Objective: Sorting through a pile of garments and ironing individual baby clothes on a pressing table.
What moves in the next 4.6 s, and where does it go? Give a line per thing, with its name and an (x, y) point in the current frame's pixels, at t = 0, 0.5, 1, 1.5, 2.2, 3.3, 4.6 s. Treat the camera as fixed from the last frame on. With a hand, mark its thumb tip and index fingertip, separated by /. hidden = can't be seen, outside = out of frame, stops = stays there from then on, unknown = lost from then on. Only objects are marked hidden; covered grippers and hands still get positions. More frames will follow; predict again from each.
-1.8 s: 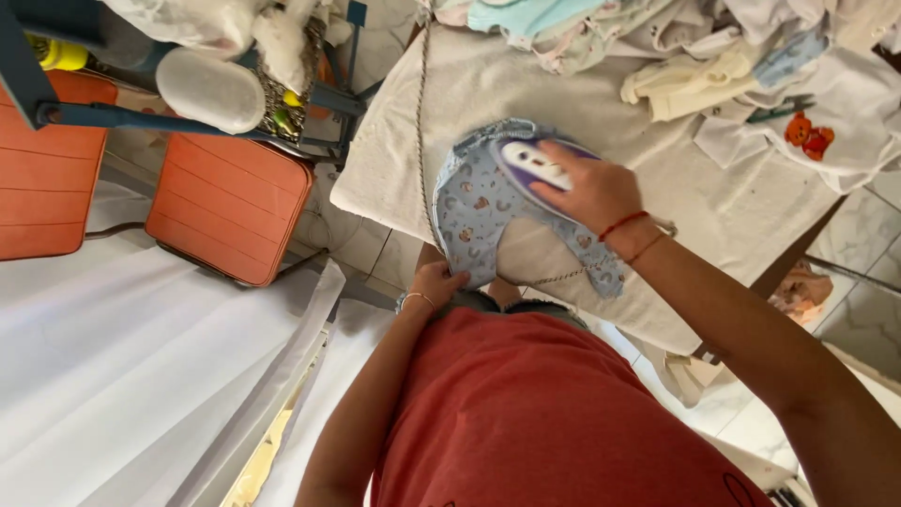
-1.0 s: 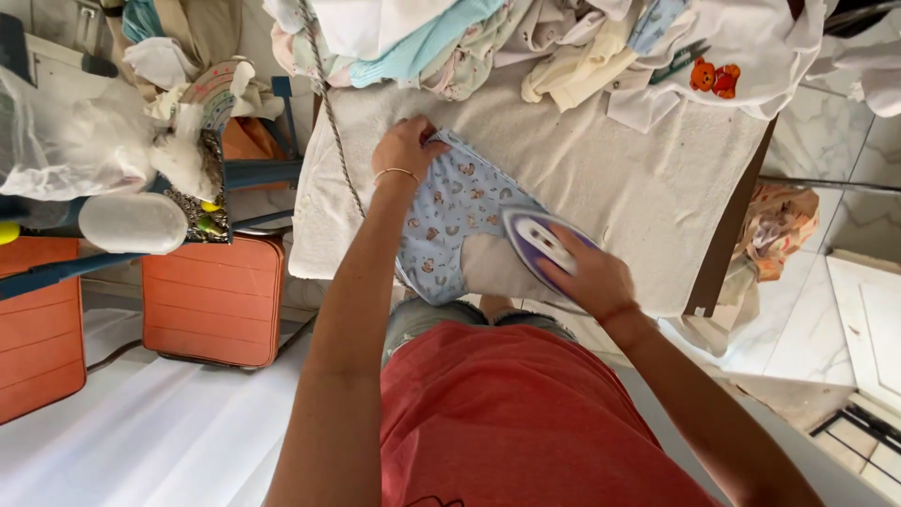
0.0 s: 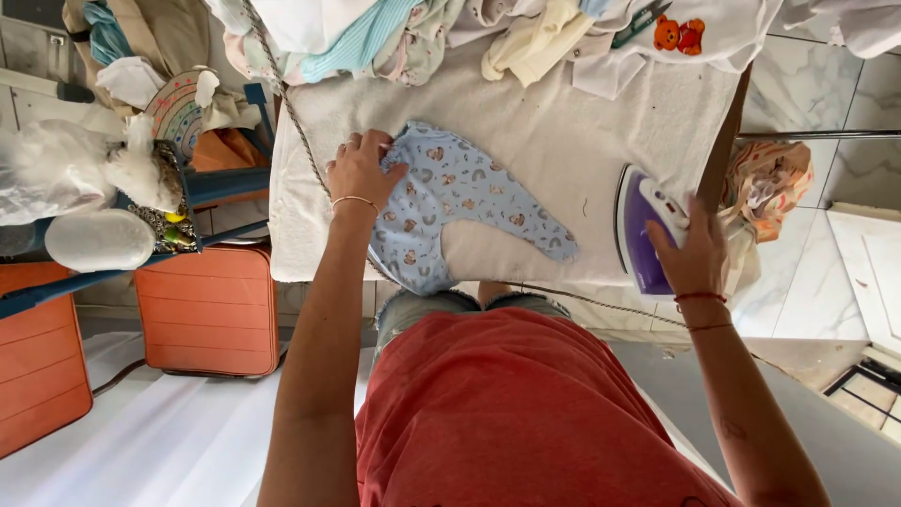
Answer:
light blue printed baby pants: (450, 190) (448, 192) (420, 181) (420, 181) (419, 183) (416, 181) (413, 177)
left hand: (404, 171)/(385, 147) (404, 142)/(387, 129) (522, 249)/(537, 211) (527, 253)/(545, 231) (536, 219)/(530, 221) (530, 201)/(527, 184) (536, 209)/(520, 196)
right hand: (646, 228)/(692, 192) (548, 234)/(556, 214) (551, 229)/(559, 227) (570, 227)/(581, 224) (558, 214)/(575, 210) (542, 198)/(546, 189) (542, 193)/(542, 188)

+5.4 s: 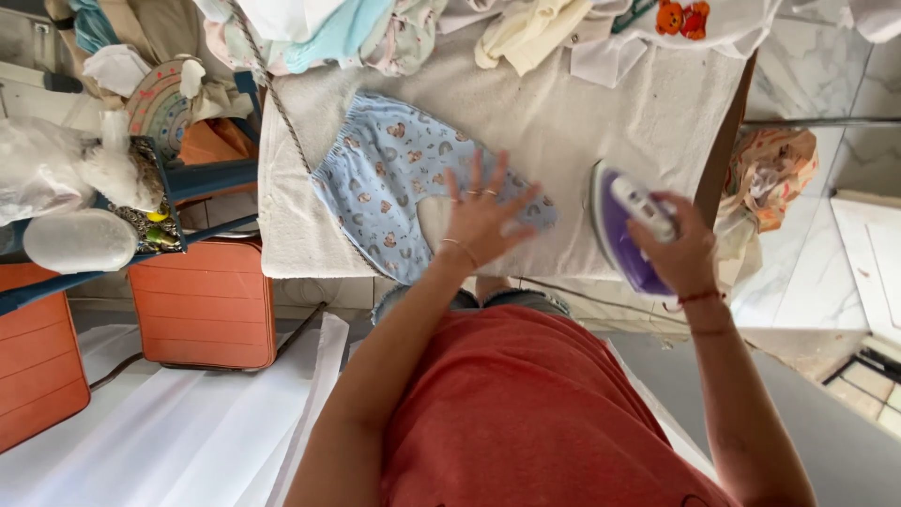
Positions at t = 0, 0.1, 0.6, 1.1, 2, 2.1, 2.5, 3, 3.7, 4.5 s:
purple and white iron: (633, 228) (590, 235) (498, 197) (445, 190) (639, 229) (639, 231) (650, 216) stops
light blue printed baby pants: (404, 172) (404, 172) (399, 176) (377, 187) (383, 192) (383, 195) (471, 206) (416, 139) (387, 167) (402, 177)
left hand: (529, 229)/(535, 184) (463, 186)/(469, 154) (377, 178)/(363, 140) (337, 126)/(319, 121) (323, 180)/(310, 181) (326, 170)/(315, 173) (462, 189)/(431, 142) (337, 203)/(294, 172) (344, 232)/(320, 238) (540, 278)/(536, 219)
right hand: (623, 227)/(647, 199) (584, 238)/(596, 207) (490, 207)/(493, 169) (427, 190)/(435, 160) (638, 216)/(653, 195) (639, 216)/(669, 187) (507, 307)/(500, 256) (610, 214)/(599, 209) (555, 193)/(570, 186) (557, 203)/(561, 198)

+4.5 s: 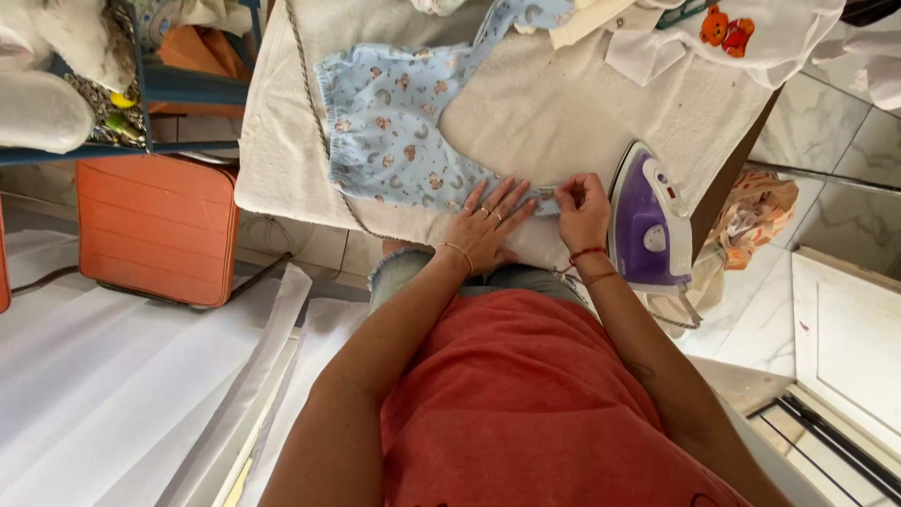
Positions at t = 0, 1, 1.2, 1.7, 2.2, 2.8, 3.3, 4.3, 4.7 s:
purple and white iron: (649, 221) (649, 221) (649, 221) (644, 223) (591, 234) (571, 216) (494, 193) (601, 213) (589, 201)
light blue printed baby pants: (405, 127) (408, 127) (406, 126) (409, 128) (400, 124) (393, 125) (386, 123) (401, 124) (392, 154)
left hand: (526, 264)/(536, 202) (522, 253)/(533, 214) (517, 263)/(525, 215) (520, 245)/(533, 209) (347, 180)/(317, 166) (324, 176)/(305, 180) (322, 172)/(304, 180) (347, 127)/(314, 142) (338, 164)/(331, 170)
right hand: (559, 191)/(564, 187) (540, 198)/(540, 191) (549, 221)/(554, 190) (638, 212)/(665, 190) (568, 238)/(573, 208) (550, 225)/(550, 195) (476, 211)/(470, 180) (589, 199)/(611, 170) (574, 187)/(596, 159)

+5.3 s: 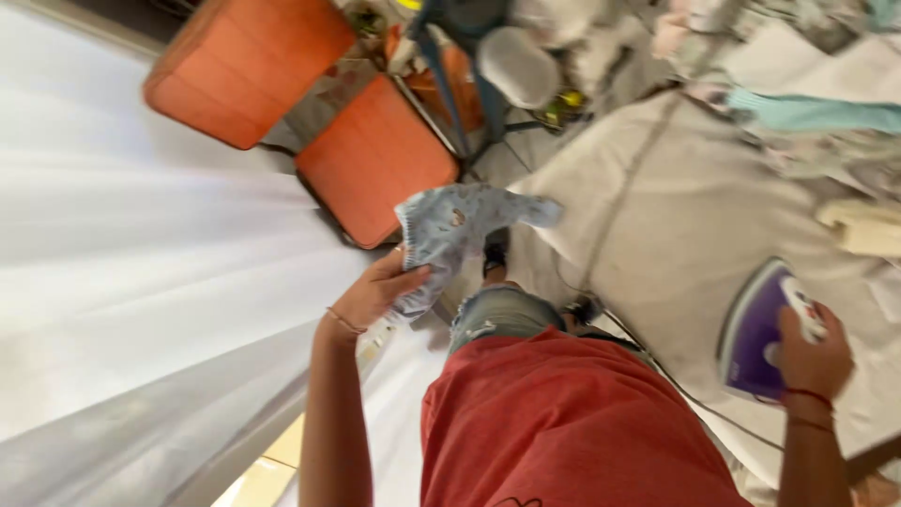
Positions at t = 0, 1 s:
purple and white iron: (767, 331) (738, 311)
light blue printed baby pants: (450, 232) (379, 187)
left hand: (430, 271)/(441, 264) (376, 195)/(380, 185)
right hand: (789, 312)/(814, 304) (769, 287)/(793, 290)

